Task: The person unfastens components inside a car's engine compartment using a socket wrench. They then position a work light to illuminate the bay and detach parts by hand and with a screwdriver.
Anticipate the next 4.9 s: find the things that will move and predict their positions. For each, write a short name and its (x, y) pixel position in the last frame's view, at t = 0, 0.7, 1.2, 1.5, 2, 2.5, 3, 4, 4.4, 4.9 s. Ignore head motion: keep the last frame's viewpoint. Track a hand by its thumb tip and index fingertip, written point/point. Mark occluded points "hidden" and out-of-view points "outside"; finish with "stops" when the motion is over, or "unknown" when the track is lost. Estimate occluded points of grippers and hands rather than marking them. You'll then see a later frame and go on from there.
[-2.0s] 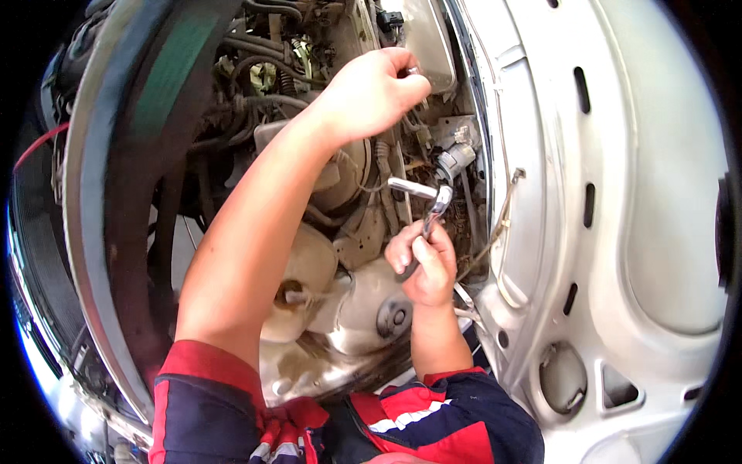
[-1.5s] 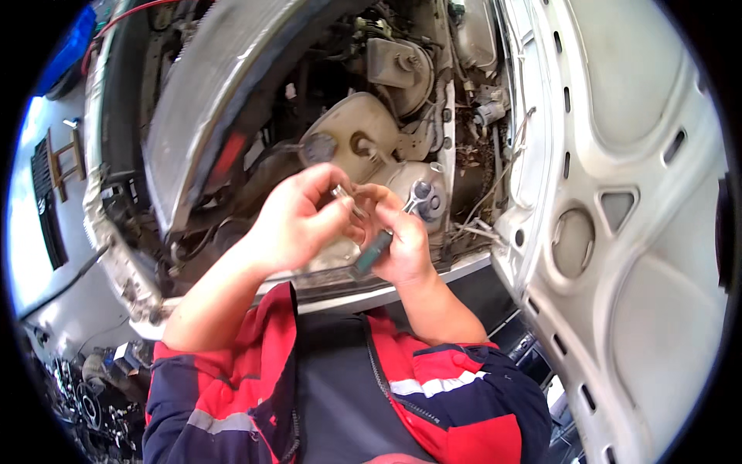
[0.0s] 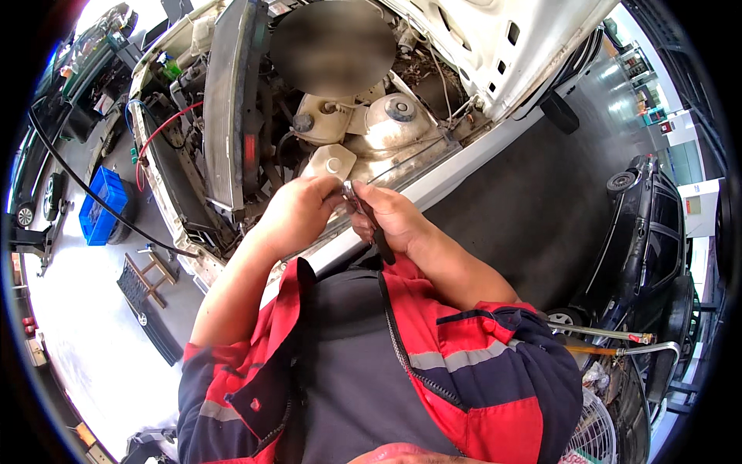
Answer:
ratchet wrench with dark handle: (369, 220) (432, 174) (410, 118) (430, 115) (435, 121) (378, 141) (337, 182) (321, 202) (320, 204) (303, 217)
long chrome socket: hidden (291, 139) (327, 93) hidden hidden hidden (332, 158) (307, 172) (306, 179) hidden
small chrome socket: (345, 191) hidden hidden hidden hidden hidden (347, 154) (329, 161) (321, 164) hidden
left hand: (335, 200)/(334, 195) (298, 148)/(287, 139) (332, 98)/(327, 93) (344, 81)/(338, 81) (376, 106)/(380, 103) (361, 122)/(368, 129) (323, 141)/(333, 141) (293, 157)/(319, 138) (297, 159)/(313, 139) (297, 166)/(297, 172)
right hand: (359, 181)/(352, 210) (416, 156)/(420, 162) (407, 121)/(413, 113) (423, 114)/(431, 108) (427, 120)/(434, 116) (368, 128)/(369, 129) (347, 140)/(337, 133) (320, 171)/(325, 154) (322, 169)/(321, 156) (253, 271)/(223, 255)

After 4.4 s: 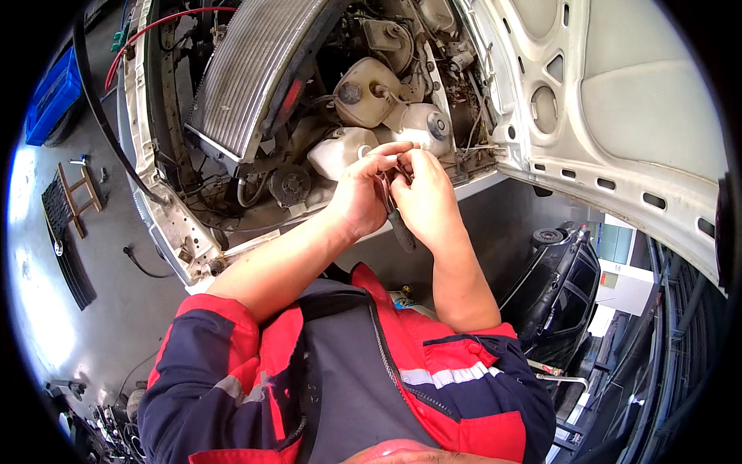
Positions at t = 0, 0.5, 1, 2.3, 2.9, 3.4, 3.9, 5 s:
ratchet wrench with dark handle: (394, 213) (358, 214) hidden (197, 204) (197, 214) hidden hidden hidden
small chrome socket: (402, 171) hidden hidden (409, 104) (454, 42) hidden hidden hidden
left hand: (391, 157)/(409, 143) (371, 157)/(368, 163) (299, 188)/(295, 190) (200, 197)/(194, 200) (192, 206)/(192, 208) (187, 229)/(182, 226) (171, 268)/(163, 269) (158, 277)/(152, 276)
right hand: (402, 176)/(405, 161) (410, 309)/(395, 292) (424, 360)/(439, 355) (405, 108)/(408, 101) (452, 40)/(457, 40) (461, 34)/(463, 34) (461, 39)/(464, 37) (463, 42)/(465, 41)

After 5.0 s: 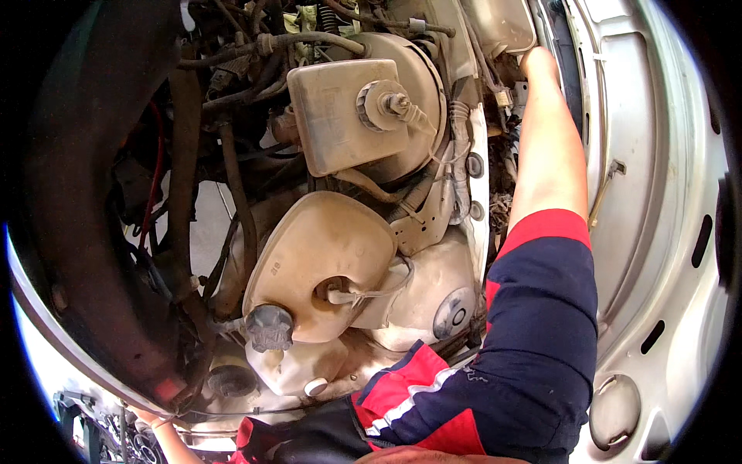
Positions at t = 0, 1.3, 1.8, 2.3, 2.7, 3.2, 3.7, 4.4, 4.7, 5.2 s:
right hand: (527, 62)/(529, 59) (528, 70)/(532, 73) (525, 87)/(527, 91) (532, 66)/(534, 65) (535, 67)/(538, 67) (536, 66)/(537, 67) (531, 65)/(532, 65) stops

